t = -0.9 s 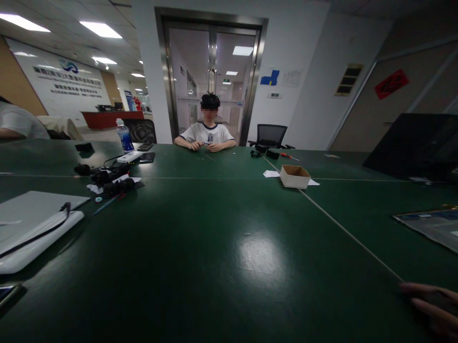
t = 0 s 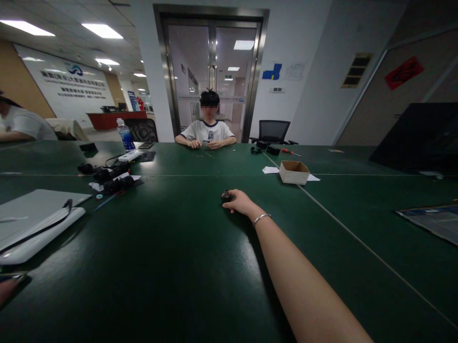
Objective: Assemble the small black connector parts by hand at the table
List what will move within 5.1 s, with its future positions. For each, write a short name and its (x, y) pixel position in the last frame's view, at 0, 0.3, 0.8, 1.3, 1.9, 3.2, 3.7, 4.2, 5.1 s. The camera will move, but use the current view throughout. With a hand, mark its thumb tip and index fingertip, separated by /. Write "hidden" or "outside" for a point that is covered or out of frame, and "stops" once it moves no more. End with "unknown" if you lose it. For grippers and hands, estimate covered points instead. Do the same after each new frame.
right hand: (221, 206)/(221, 198) (220, 203)/(220, 198) (220, 201)/(220, 196) (226, 197)/(222, 191) (228, 194)/(225, 189) (227, 194)/(225, 189) (226, 193)/(225, 189) (226, 192)/(225, 189) (225, 188)/(225, 195)

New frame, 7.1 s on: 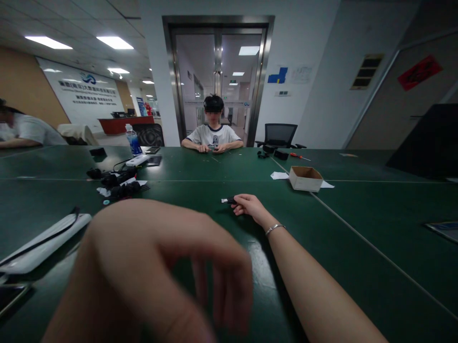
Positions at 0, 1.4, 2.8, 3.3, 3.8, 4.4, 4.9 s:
left hand: (217, 234)/(216, 230) (221, 197)/(224, 198) (221, 197)/(225, 198) (223, 198)/(226, 198) (221, 198)/(225, 197) (224, 202)/(226, 197) (225, 205)/(223, 189)

